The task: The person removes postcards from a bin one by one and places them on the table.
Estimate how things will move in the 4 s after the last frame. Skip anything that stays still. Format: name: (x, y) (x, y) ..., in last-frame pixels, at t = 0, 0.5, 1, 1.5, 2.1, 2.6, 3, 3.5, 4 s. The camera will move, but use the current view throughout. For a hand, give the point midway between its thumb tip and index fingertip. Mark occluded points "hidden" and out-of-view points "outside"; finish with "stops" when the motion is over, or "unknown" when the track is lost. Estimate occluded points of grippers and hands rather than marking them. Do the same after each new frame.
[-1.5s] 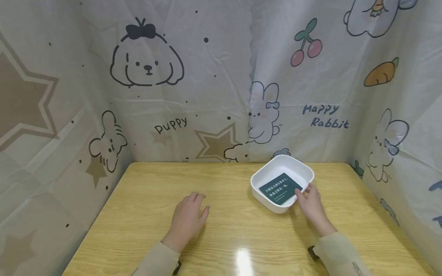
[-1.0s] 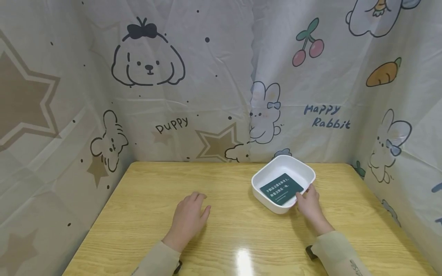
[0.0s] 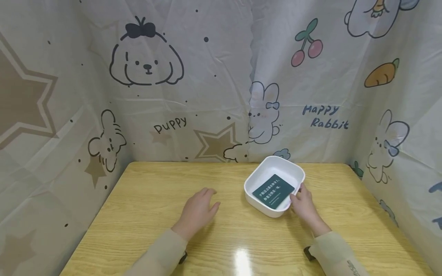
white plastic bin: (274, 186) (271, 186) (266, 187) (260, 187) (256, 187) (251, 188) (250, 190) (249, 192) (248, 196)
green postcard with long lines of text: (274, 192) (270, 192) (266, 192) (260, 192) (256, 192) (251, 194) (250, 195) (248, 198) (247, 203)
left hand: (214, 195) (223, 190) (229, 187) (230, 188) (227, 191) (223, 193) (222, 196) (221, 201) (220, 206)
right hand: (289, 186) (286, 185) (282, 183) (276, 182) (272, 181) (268, 181) (266, 181) (264, 183) (262, 187)

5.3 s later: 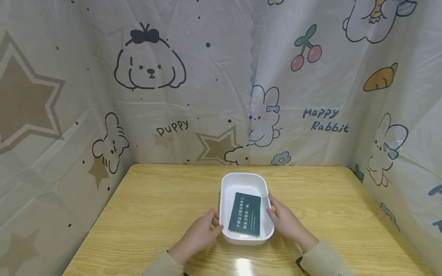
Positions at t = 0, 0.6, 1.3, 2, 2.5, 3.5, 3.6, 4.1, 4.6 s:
white plastic bin: (246, 208) (245, 210) (245, 210) (243, 212) (241, 218) (238, 224) stops
green postcard with long lines of text: (245, 214) (244, 216) (244, 216) (243, 218) (240, 224) (238, 229) stops
left hand: (218, 220) (216, 214) (216, 197) (214, 199) (212, 203) (208, 210) stops
right hand: (260, 197) (261, 196) (261, 191) (259, 195) (258, 200) (254, 206) stops

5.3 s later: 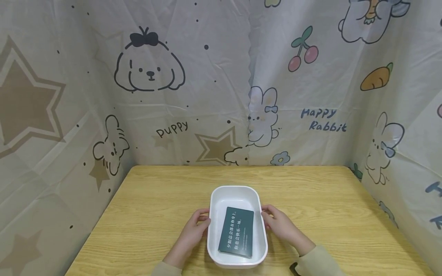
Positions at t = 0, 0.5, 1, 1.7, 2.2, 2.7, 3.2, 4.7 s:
right hand: (253, 207) (254, 207) (253, 208) (250, 199) (234, 207) (233, 215) (235, 215) (238, 198)

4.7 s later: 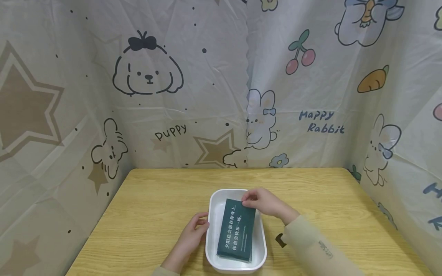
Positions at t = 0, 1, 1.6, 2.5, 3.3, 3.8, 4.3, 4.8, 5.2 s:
green postcard with long lines of text: (237, 228) (286, 224) (282, 228) stops
right hand: (237, 200) (278, 197) (271, 203) (270, 206) (269, 204) (251, 196) (234, 212) (235, 216) (236, 217)

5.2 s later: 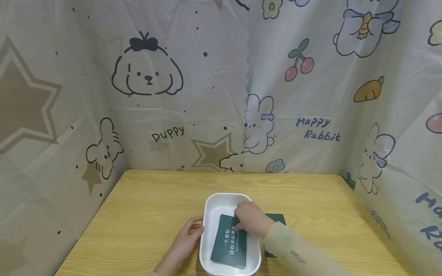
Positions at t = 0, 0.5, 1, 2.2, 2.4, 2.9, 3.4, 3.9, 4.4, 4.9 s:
green postcard with short lines of text: (230, 241) (233, 240) (233, 234) (276, 218) (280, 222) (278, 230) stops
right hand: (231, 221) (231, 219) (230, 207) (266, 193) (270, 197) (267, 204) (267, 207) stops

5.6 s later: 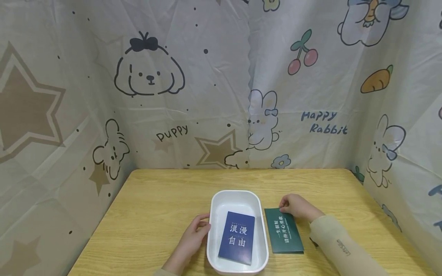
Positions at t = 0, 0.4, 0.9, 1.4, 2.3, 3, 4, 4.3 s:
right hand: (273, 206) (273, 207) (273, 206) (274, 206) (265, 197) (237, 215) stops

